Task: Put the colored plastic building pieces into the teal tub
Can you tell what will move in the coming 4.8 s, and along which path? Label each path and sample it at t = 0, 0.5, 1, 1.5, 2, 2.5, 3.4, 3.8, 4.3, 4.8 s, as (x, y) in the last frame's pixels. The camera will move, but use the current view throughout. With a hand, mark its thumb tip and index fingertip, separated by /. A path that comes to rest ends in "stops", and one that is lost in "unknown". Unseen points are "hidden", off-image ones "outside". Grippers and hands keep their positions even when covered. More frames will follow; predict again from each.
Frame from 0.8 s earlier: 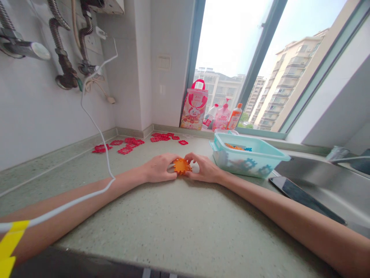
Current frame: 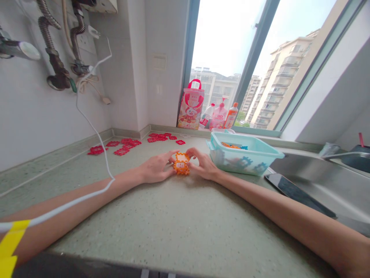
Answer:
orange plastic building pieces: (182, 164) (180, 166) (180, 167) (180, 166) (185, 171) (189, 178) (217, 148) (235, 139) (232, 142) (229, 143)
left hand: (175, 172)/(180, 152) (175, 172)/(180, 150) (175, 173)/(181, 153) (172, 171)/(178, 155) (170, 171)/(176, 156) (170, 170)/(176, 156) (171, 169)/(176, 158) (171, 169)/(175, 162) (172, 169)/(174, 165) (172, 169)/(175, 165)
right hand: (187, 163)/(186, 157) (185, 169)/(184, 162) (184, 172)/(182, 162) (182, 174)/(179, 167) (188, 177)/(186, 170) (193, 186)/(187, 178) (221, 157)/(217, 149) (235, 144)/(236, 139) (235, 144)/(232, 143) (234, 145)/(232, 146)

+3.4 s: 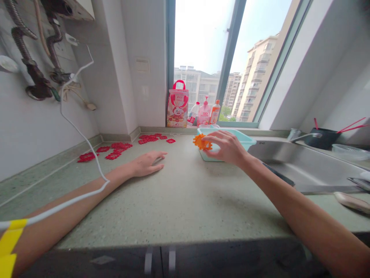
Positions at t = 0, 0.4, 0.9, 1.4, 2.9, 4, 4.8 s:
orange plastic building pieces: (202, 142) (217, 133) (216, 136) (213, 137) stops
left hand: (163, 166)/(167, 155) (164, 166)/(167, 159) (164, 165)/(166, 162) stops
right hand: (205, 149)/(202, 143) (217, 137)/(218, 133) (217, 137)/(216, 137) stops

